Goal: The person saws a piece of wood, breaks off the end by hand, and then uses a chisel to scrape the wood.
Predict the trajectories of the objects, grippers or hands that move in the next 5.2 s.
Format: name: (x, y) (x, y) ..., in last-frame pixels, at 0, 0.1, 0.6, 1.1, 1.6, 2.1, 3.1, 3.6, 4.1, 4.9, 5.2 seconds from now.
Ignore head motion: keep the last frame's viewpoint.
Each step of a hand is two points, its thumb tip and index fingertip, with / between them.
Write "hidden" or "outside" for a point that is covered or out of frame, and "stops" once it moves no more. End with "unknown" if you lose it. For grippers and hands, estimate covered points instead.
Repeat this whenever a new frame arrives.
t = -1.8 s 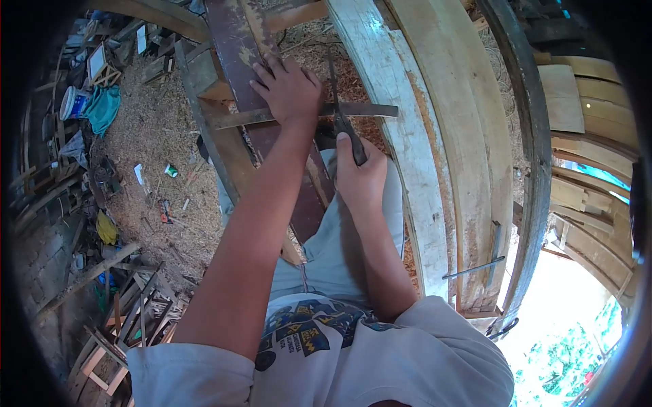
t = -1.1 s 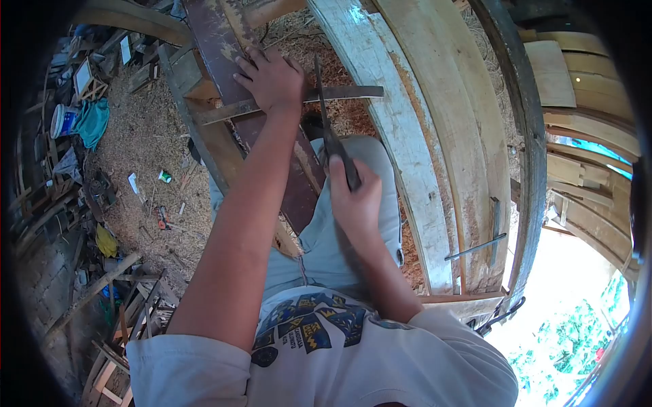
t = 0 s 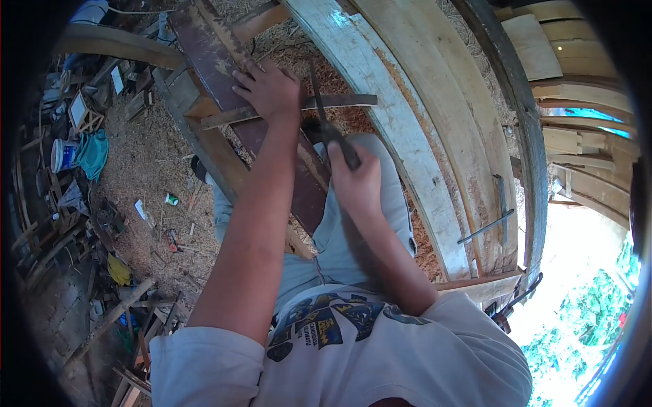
hand saw with dark handle: (323, 118) (320, 111) (326, 130) (323, 126) (320, 112) (330, 108) (389, 138) (415, 120) (417, 195) stops
narrow wooden strip: (288, 105) (287, 105) (288, 104) (286, 103) (287, 105) (288, 109) (279, 164) (305, 224) (259, 275) (267, 245) (288, 200)
left hand: (281, 68)/(262, 59) (281, 67)/(261, 57) (284, 66)/(265, 56) (280, 68)/(261, 58) (283, 69)/(267, 59) (302, 69)/(293, 51) (280, 168)/(277, 153) (317, 218)/(309, 207) (288, 277)/(280, 271) (285, 240)/(277, 233) (296, 198)/(288, 185)
right hand: (333, 141)/(338, 157) (326, 137)/(329, 152) (337, 155)/(341, 172) (330, 154)/(332, 165) (329, 143)/(333, 158) (337, 132)/(333, 146) (378, 158)/(385, 167) (418, 156)/(430, 148) (309, 244)/(331, 234) (318, 220)/(327, 209) (403, 170)/(400, 159)

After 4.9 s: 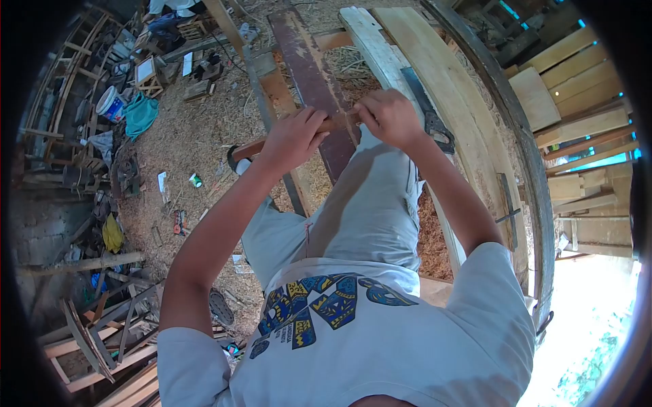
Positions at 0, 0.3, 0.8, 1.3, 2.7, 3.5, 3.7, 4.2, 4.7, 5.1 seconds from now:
hand saw with dark handle: (426, 108) (426, 108) (429, 103) (426, 100) (382, 100) (368, 87) (373, 87) (370, 88) (372, 103) (370, 93)
narrow wooden strip: (311, 128) (337, 104) (364, 93) (339, 109) (341, 118) (338, 112) (337, 109) (339, 104) stops
left hand: (325, 132)/(323, 119) (341, 111)/(339, 98) (371, 96)/(361, 88) (341, 113)/(339, 101) (328, 82)/(306, 78) (331, 82)/(311, 75) stops
right hand: (359, 104)/(366, 105) (417, 91)/(415, 87) (430, 147)/(436, 132) (429, 128)/(431, 128) (392, 110)/(394, 122) (382, 89)/(384, 104) (392, 85)/(392, 100) (378, 81)/(388, 90) (379, 102)/(385, 108) (374, 87)/(384, 96)

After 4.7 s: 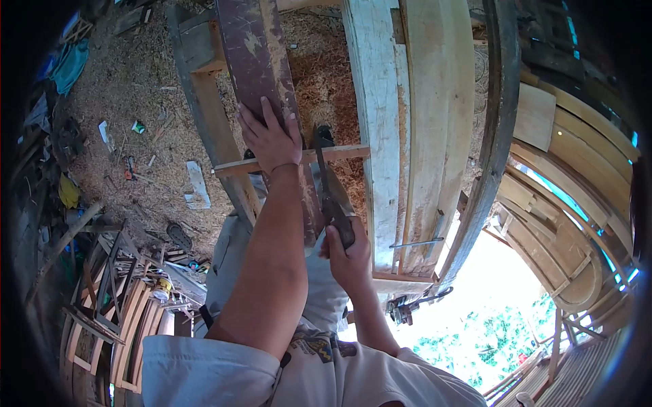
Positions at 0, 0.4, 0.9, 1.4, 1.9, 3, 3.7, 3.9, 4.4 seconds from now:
hand saw with dark handle: (328, 194) (330, 191) (329, 189) (329, 188) (329, 191) (326, 176) (326, 178) (330, 198) (324, 170)
right hand: (332, 225)/(336, 225) (331, 218)/(339, 224) (330, 203)/(338, 214) (331, 209)/(338, 220) (330, 203)/(336, 213) (327, 193)/(333, 202) (330, 194)/(333, 201) (332, 218)/(337, 227) (327, 186)/(330, 194)

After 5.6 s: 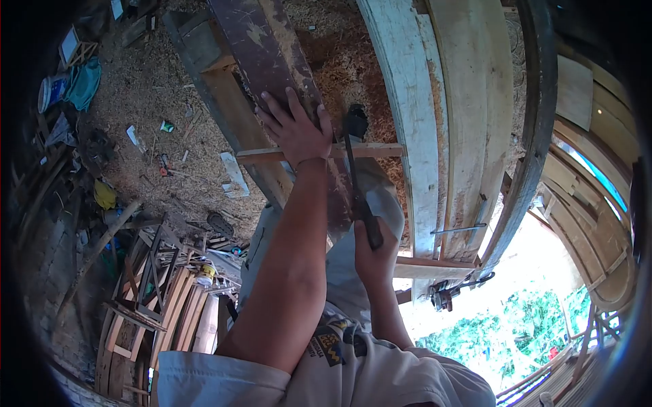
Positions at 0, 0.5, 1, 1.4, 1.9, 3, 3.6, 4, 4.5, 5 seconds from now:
hand saw with dark handle: (356, 190) (351, 178) (358, 192) (360, 202) (357, 174) (377, 181) (379, 188) (378, 193) (374, 175) (377, 194)
narrow wooden strip: (319, 152) (322, 152) (325, 151) (324, 152) (326, 151) (337, 149) stops
left hand: (319, 104)/(288, 84) (320, 104)/(289, 85) (319, 105)/(288, 85) (319, 105)/(289, 87) (313, 105)/(287, 88) (330, 98)/(298, 84) stops
right hand: (357, 213)/(359, 216) (352, 207)/(356, 206) (361, 226)/(364, 231) (362, 238)/(367, 240) (357, 194)/(363, 200) (379, 206)/(382, 213) (386, 215)/(387, 222) (381, 220)/(381, 223) (377, 202)/(377, 209) (384, 218)/(381, 227)

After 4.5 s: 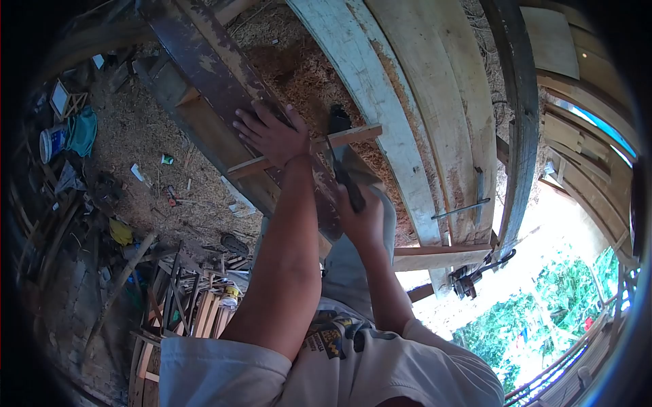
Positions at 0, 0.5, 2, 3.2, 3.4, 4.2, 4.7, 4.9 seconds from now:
hand saw with dark handle: (337, 166) (344, 184) (335, 162) (337, 172) (335, 173) (334, 156) (332, 144) (331, 144)
left hand: (287, 103)/(252, 97) (289, 104)/(252, 99) (290, 105)/(252, 100) (295, 105)/(258, 96) (296, 104)/(259, 95) (264, 107)/(236, 110) (283, 94)/(246, 91) (285, 97)/(250, 90)
right hand: (345, 192)/(348, 199) (354, 206)/(355, 217) (341, 184)/(341, 188) (342, 191)/(340, 192) (340, 192)/(338, 197) (335, 174)/(343, 180) (344, 166)/(349, 169) (344, 166)/(348, 171)

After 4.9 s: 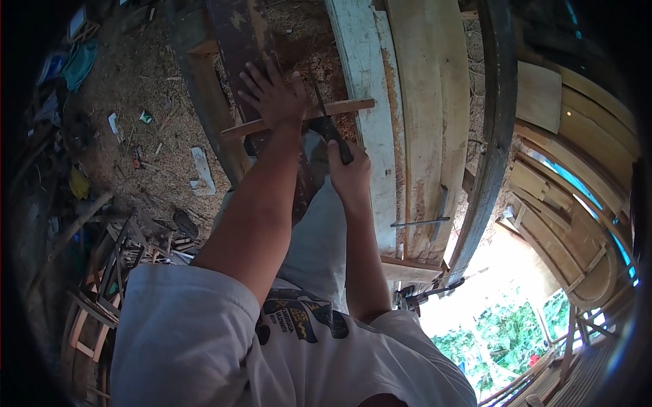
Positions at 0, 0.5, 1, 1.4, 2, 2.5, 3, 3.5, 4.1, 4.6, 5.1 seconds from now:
hand saw with dark handle: (326, 119) (335, 136) (328, 117) (328, 119) (330, 123) (327, 121) (325, 127) (342, 118) (342, 143) (338, 148) (336, 143)
left hand: (294, 71)/(266, 56) (294, 69)/(257, 59) (296, 70)/(259, 59) (294, 71)/(259, 59) (293, 74)/(259, 62) (303, 75)/(273, 59) (304, 76)/(276, 60) (291, 72)/(269, 59) (297, 88)/(269, 74) (291, 78)/(265, 65) (292, 77)/(268, 64)
right hand: (333, 140)/(334, 148) (345, 152)/(343, 165) (337, 136)/(337, 150) (339, 141)/(339, 154) (333, 135)/(335, 148) (331, 142)/(332, 156) (321, 156)/(321, 166) (338, 154)/(336, 159) (345, 172)/(345, 180) (342, 174)/(345, 186) (343, 174)/(349, 189)

